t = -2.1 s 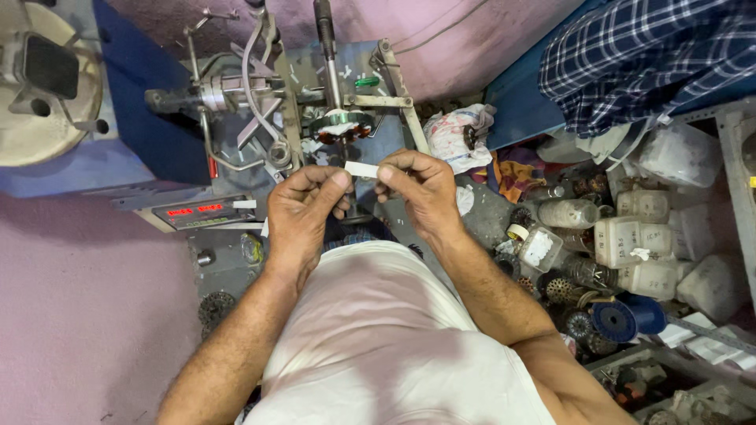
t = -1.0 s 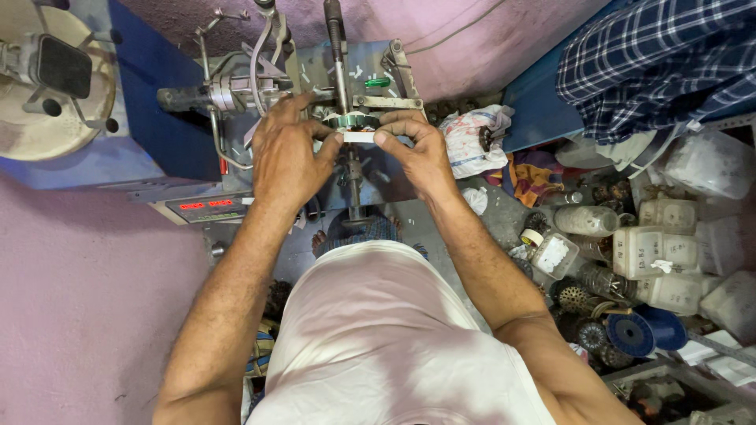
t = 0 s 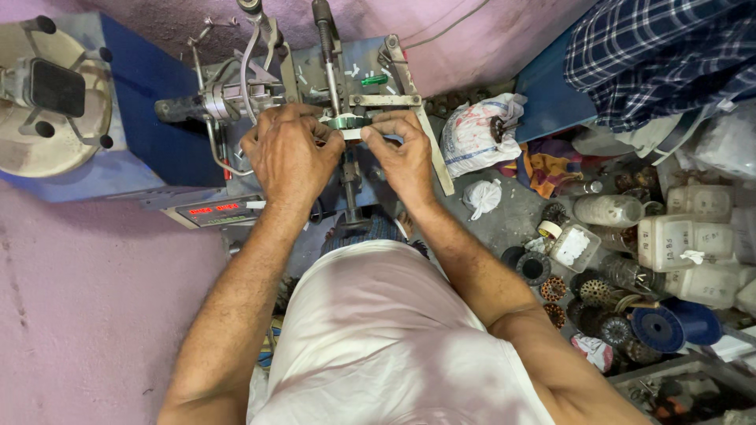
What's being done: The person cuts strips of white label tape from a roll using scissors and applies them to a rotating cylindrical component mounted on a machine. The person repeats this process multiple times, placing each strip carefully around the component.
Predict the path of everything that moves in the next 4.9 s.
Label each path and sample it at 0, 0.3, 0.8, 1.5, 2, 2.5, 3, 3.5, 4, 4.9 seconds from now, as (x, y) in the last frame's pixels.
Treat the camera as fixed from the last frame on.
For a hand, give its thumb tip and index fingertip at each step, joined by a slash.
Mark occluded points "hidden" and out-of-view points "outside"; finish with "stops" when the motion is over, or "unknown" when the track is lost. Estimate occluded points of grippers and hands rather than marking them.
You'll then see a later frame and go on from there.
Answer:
white tape strip: hidden hidden hidden hidden hidden hidden hidden hidden (276, 227) (298, 213)
left hand: (338, 139)/(326, 138) (337, 138)/(326, 140) (338, 138)/(328, 138) (342, 136)/(324, 136) (333, 135)/(314, 118) (326, 144)/(335, 137) (329, 148)/(335, 137) (326, 145)/(333, 132) (256, 230)/(252, 229) (291, 224)/(294, 224)
right hand: (365, 132)/(370, 130) (365, 133)/(370, 131) (368, 135)/(370, 132) (366, 132)/(375, 135) (352, 145)/(348, 130) (354, 143)/(353, 131) (351, 149)/(354, 132) (356, 143)/(350, 129) (354, 130)/(344, 117) (376, 157)/(371, 144)

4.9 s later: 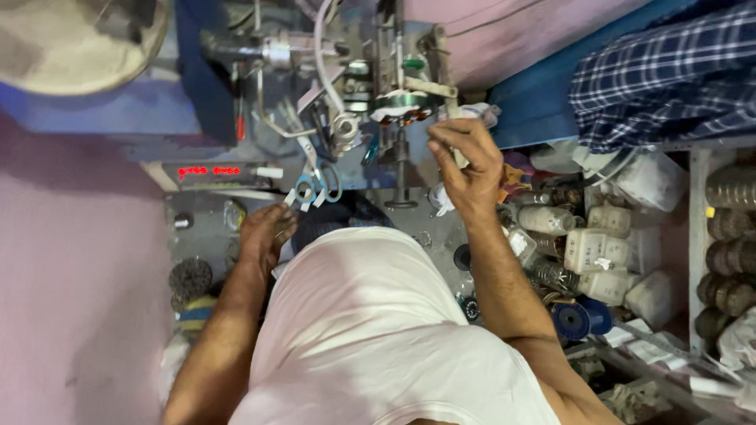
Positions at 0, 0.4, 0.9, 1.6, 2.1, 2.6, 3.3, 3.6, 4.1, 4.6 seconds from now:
white tape strip: (291, 197) (287, 200) (370, 178) (416, 136) (396, 121) (399, 116) (397, 121) (399, 114) stops
left hand: (284, 208)/(284, 209) (276, 209)/(280, 211) (349, 186)/(349, 185) (402, 138)/(394, 132) (379, 122)/(369, 116) (379, 120)/(371, 111) (383, 122)/(374, 115) (383, 118)/(374, 113) (385, 118)/(375, 113) (388, 114)/(369, 112)
right hand: (430, 141)/(433, 128) (446, 141)/(450, 125) (418, 161)/(413, 147) (430, 142)/(431, 142) (413, 126)/(417, 123) (415, 123)/(418, 117) (416, 125)/(417, 119) (415, 118)/(419, 114) (415, 115)/(418, 113) (415, 115)/(425, 120)

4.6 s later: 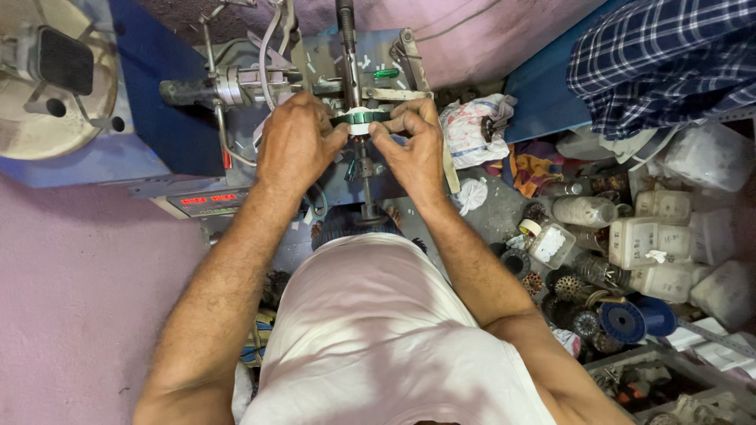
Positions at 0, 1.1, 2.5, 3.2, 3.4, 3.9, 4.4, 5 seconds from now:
green wound motor stator: (360, 118) (367, 116) (360, 119) (344, 126) (344, 126) (343, 122) (362, 117) (362, 117)
white tape strip: (260, 186) (260, 186) (260, 186) (260, 186) (260, 186) (254, 190) (235, 193) (361, 161)
left hand: (345, 132)/(324, 132) (345, 135)/(353, 128) (342, 132)/(344, 106) (263, 182)/(248, 170) (223, 211)/(218, 209) (235, 193)/(242, 196) (224, 195)/(221, 198) (336, 180)/(343, 165)
right hand: (374, 129)/(386, 133) (368, 141)/(368, 126) (375, 135)/(379, 120) (396, 136)/(400, 111) (382, 142)/(383, 121) (335, 152)/(333, 132) (373, 153)/(379, 127) (401, 147)/(400, 133)

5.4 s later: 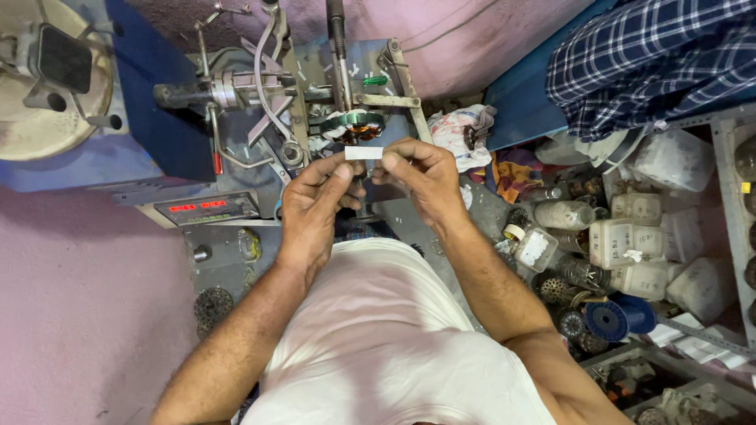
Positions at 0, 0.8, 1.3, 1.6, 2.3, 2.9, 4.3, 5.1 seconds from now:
white tape strip: (364, 153) (364, 148) (363, 138) (360, 138) (362, 137) (364, 137) (362, 131) hidden
left hand: (345, 172)/(352, 158) (346, 152)/(336, 146) (347, 146)/(339, 139) (345, 147)/(336, 141) (349, 143)/(338, 138) (350, 141)/(341, 138) (351, 144)/(356, 137) (348, 138)/(348, 134)
right hand: (390, 158)/(384, 160) (383, 152)/(383, 148) (379, 143)/(379, 141) (376, 141)/(377, 140) (376, 137)/(377, 138) (378, 137)/(378, 140) (371, 141)/(372, 129) (371, 140)/(366, 128)

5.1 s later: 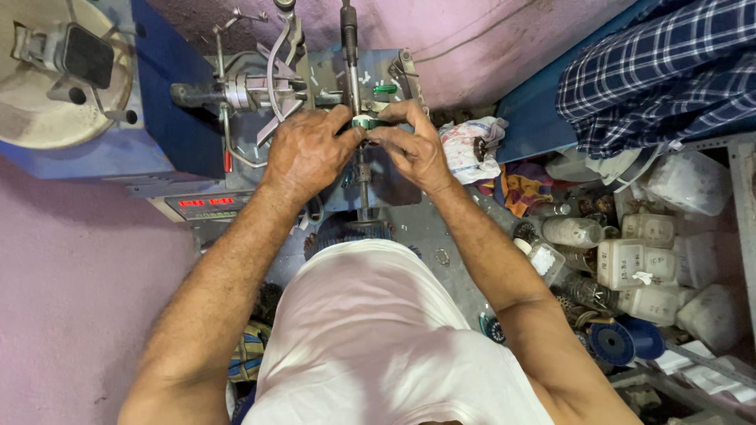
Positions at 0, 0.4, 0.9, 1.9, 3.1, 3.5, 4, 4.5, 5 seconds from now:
green wound motor stator: (365, 122) (366, 120) (364, 122) (347, 133) (354, 137) (367, 134) stops
white tape strip: hidden hidden hidden (270, 224) (302, 217) (353, 169) (370, 158) (375, 157) (373, 152)
left hand: (354, 140)/(354, 135) (352, 141)/(354, 133) (349, 140)/(351, 128) (262, 217)/(258, 217) (290, 234)/(291, 227) (343, 188)/(341, 180) (359, 174)/(353, 169) (356, 165)/(346, 153) (355, 158)/(348, 148)
right hand: (377, 142)/(373, 131) (376, 140)/(370, 129) (374, 144)/(370, 132) (368, 134)/(366, 117) (391, 150)/(388, 132) (397, 141)/(388, 118) (397, 158)/(393, 147) (393, 162)/(395, 162) (393, 157)/(395, 156)

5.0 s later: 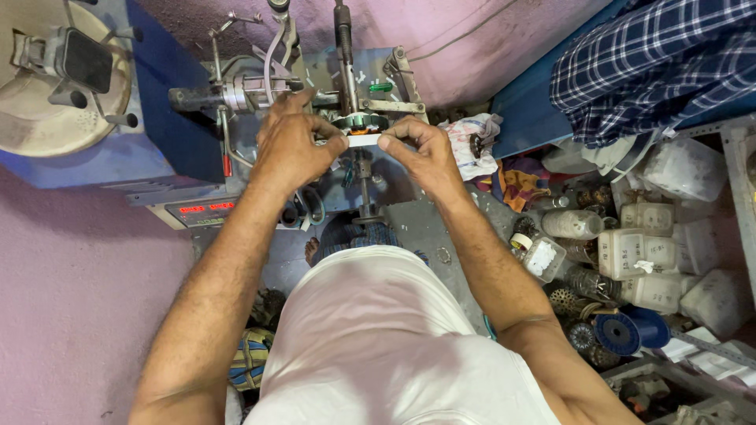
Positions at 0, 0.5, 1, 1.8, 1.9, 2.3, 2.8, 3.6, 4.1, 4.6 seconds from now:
left hand: (345, 146)/(337, 137) (348, 146)/(338, 142) (350, 142)/(340, 138) (352, 140)/(334, 144) (353, 140)/(332, 140) (349, 129)/(342, 112) (348, 133)/(351, 125) (347, 140)/(349, 135) (353, 142)/(345, 138) (340, 136)/(335, 119)
right hand: (382, 144)/(384, 143) (378, 141)/(381, 141) (379, 135)/(382, 138) (379, 133)/(384, 137) (380, 132)/(386, 138) (380, 129)/(395, 126) (366, 140)/(368, 126) (366, 141)/(366, 128) (372, 137)/(370, 121) (370, 133)/(372, 118)

